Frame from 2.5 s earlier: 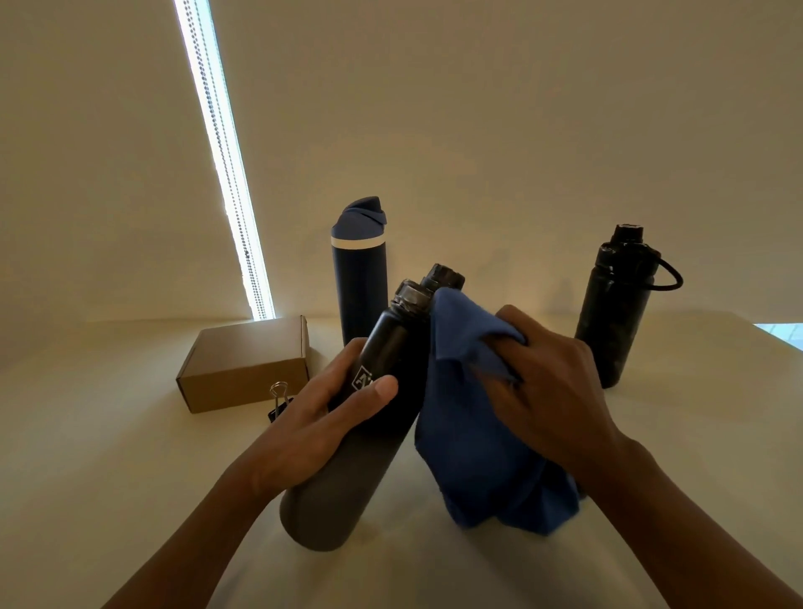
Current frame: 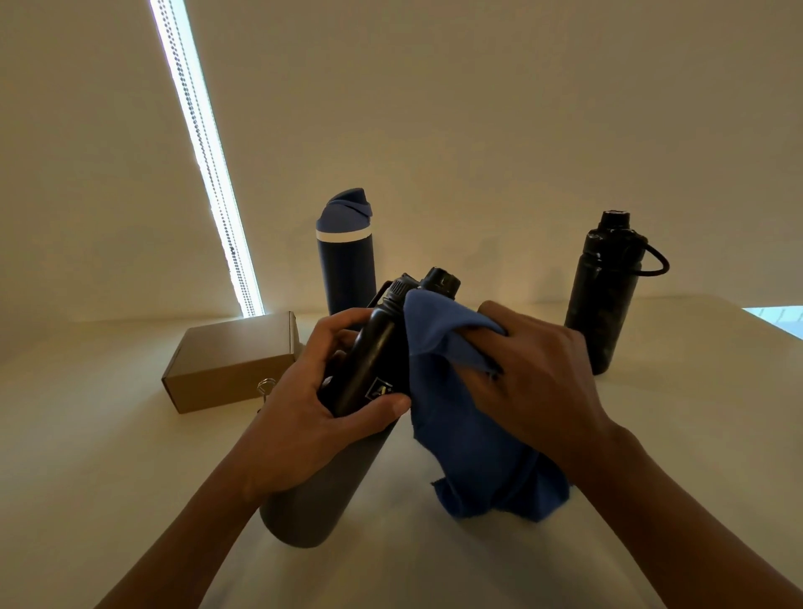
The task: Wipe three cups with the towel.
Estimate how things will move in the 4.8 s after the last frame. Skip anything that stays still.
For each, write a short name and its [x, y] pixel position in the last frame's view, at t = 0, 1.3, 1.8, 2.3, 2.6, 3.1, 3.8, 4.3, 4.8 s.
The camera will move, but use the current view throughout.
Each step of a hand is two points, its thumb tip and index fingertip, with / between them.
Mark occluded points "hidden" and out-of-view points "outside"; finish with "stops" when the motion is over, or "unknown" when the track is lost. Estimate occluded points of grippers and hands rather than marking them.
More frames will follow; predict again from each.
black and gray gradient bottle: [353, 417] [352, 411] [356, 409] [362, 411] [359, 408] [362, 412] [360, 405] [368, 398] [357, 392]
blue towel: [469, 414] [472, 420] [474, 419] [474, 405] [492, 405] [488, 408] [486, 414] [476, 415] [492, 421]
left hand: [404, 403]/[371, 308] [394, 411]/[366, 312] [399, 410]/[367, 311] [406, 413]/[372, 317] [401, 414]/[368, 313] [404, 418]/[372, 314] [405, 405]/[367, 312] [412, 405]/[368, 313] [395, 396]/[349, 307]
right hand: [456, 361]/[447, 339] [462, 371]/[450, 344] [468, 360]/[460, 335] [461, 355]/[467, 315] [493, 347]/[488, 326] [455, 388]/[471, 319] [466, 361]/[456, 327] [464, 344]/[442, 332] [464, 337]/[458, 348]

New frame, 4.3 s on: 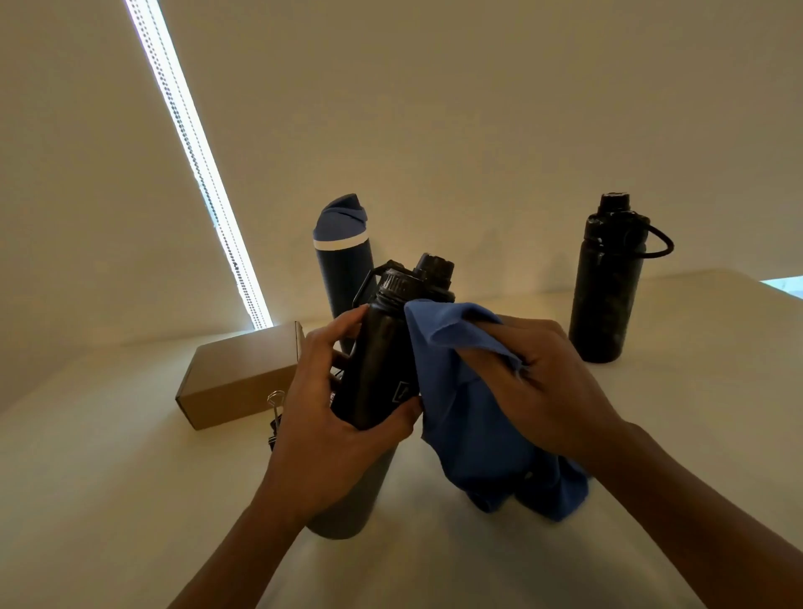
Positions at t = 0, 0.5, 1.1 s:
blue towel: [479, 414] [497, 419] [494, 415]
left hand: [416, 409]/[366, 320] [400, 401]/[347, 315] [380, 384]/[340, 310]
right hand: [462, 344]/[439, 333] [463, 336]/[459, 347] [480, 334]/[466, 326]

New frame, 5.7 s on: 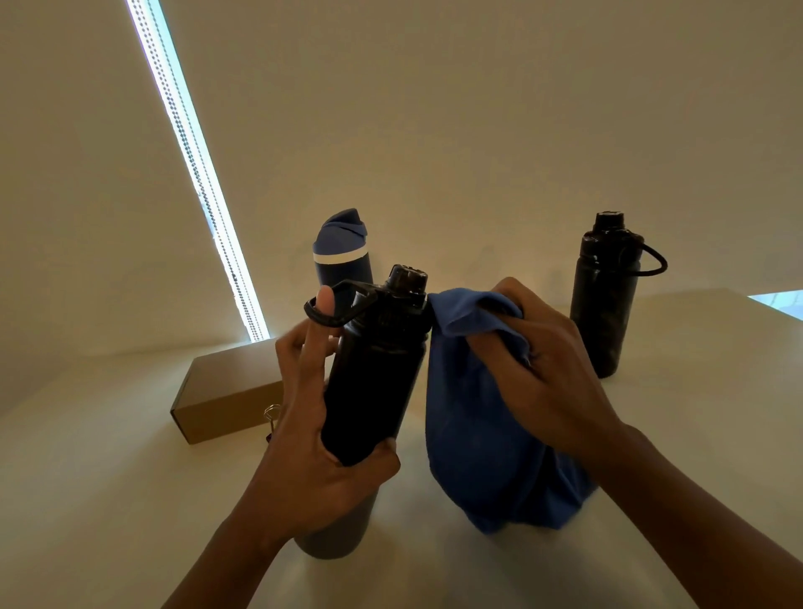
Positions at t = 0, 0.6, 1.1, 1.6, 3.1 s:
blue towel: [487, 421] [504, 415] [499, 417] [488, 414] [523, 406]
left hand: [404, 436]/[339, 311] [412, 437]/[361, 326] [391, 433]/[375, 347] [400, 436]/[372, 341] [416, 452]/[376, 346]
right hand: [469, 327]/[469, 322] [473, 332]/[460, 316] [469, 322]/[464, 318] [465, 353]/[462, 321] [514, 299]/[500, 326]

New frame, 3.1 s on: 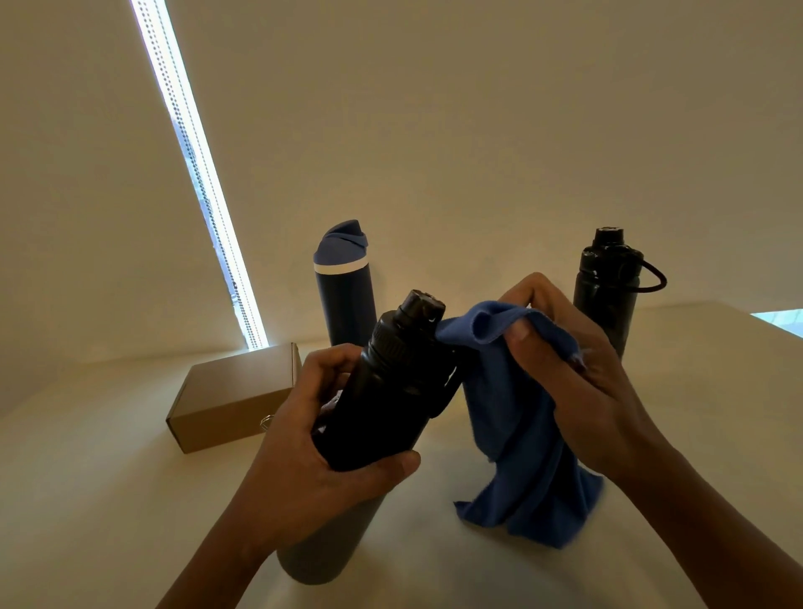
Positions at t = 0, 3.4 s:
black and gray gradient bottle: [364, 439] [302, 391]
blue towel: [521, 424] [455, 453]
left hand: [412, 469]/[374, 360] [340, 404]/[317, 348]
right hand: [512, 317]/[498, 343] [448, 374]/[435, 381]

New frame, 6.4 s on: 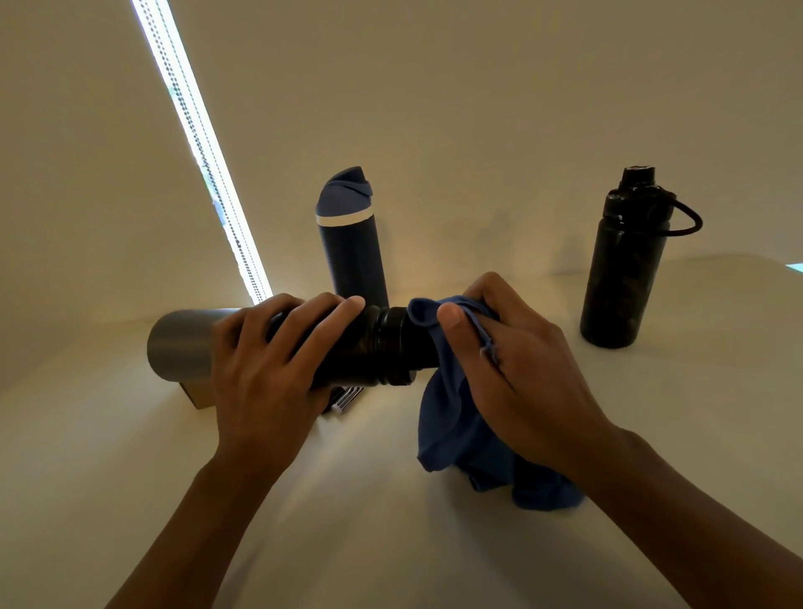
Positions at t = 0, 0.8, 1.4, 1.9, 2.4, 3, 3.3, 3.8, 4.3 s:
black and gray gradient bottle: [299, 347] [296, 344] [327, 361] [315, 360] [330, 355] [343, 360] [344, 364] stops
blue towel: [469, 414] [480, 405] [478, 397] [481, 389] [484, 385] [471, 386] [474, 383] [467, 390] [462, 391]
left hand: [338, 354]/[339, 295] [333, 358]/[330, 296] [374, 374]/[343, 290] [369, 367]/[327, 285] [377, 373]/[329, 289] [392, 392]/[354, 323] [405, 390]/[360, 322] [402, 372]/[356, 315] [390, 387]/[363, 323]
right hand: [441, 334]/[444, 327] [460, 316]/[457, 323] [453, 322]/[461, 302] [474, 309]/[470, 301] [471, 311]/[476, 307] [465, 308]/[455, 345] [458, 308]/[465, 337] [467, 307]/[460, 320] [461, 304]/[455, 335]

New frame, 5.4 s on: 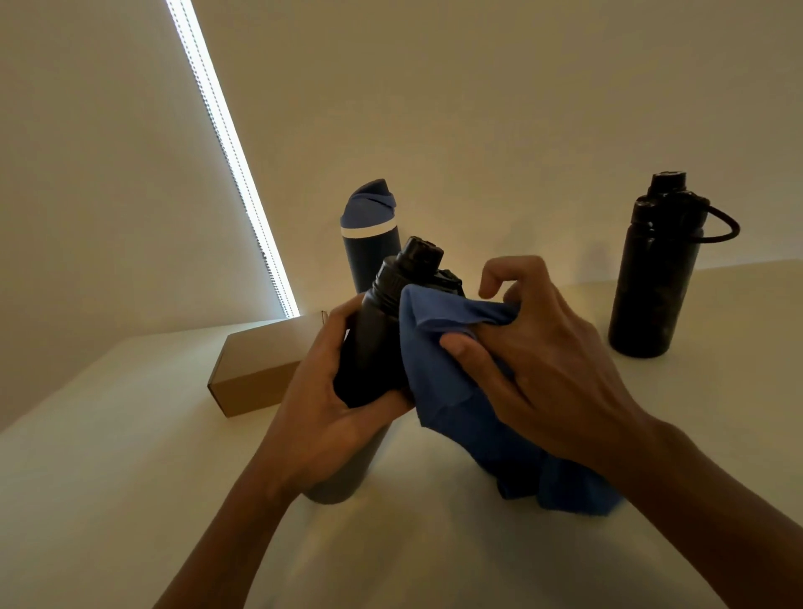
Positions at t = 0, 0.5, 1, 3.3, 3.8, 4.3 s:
black and gray gradient bottle: [374, 374] [371, 386] [378, 392] [310, 342] [308, 343] [298, 342]
blue towel: [477, 404] [482, 403] [481, 397] [439, 415] [439, 412] [425, 417]
left hand: [416, 393]/[375, 304] [413, 414]/[381, 322] [425, 407]/[387, 303] [253, 312]/[307, 313] [284, 337]/[300, 333] [250, 329]/[299, 320]
right hand: [451, 347]/[456, 345] [464, 335]/[466, 334] [459, 334]/[469, 323] [418, 408]/[404, 362] [369, 414]/[375, 405] [407, 388]/[408, 375]

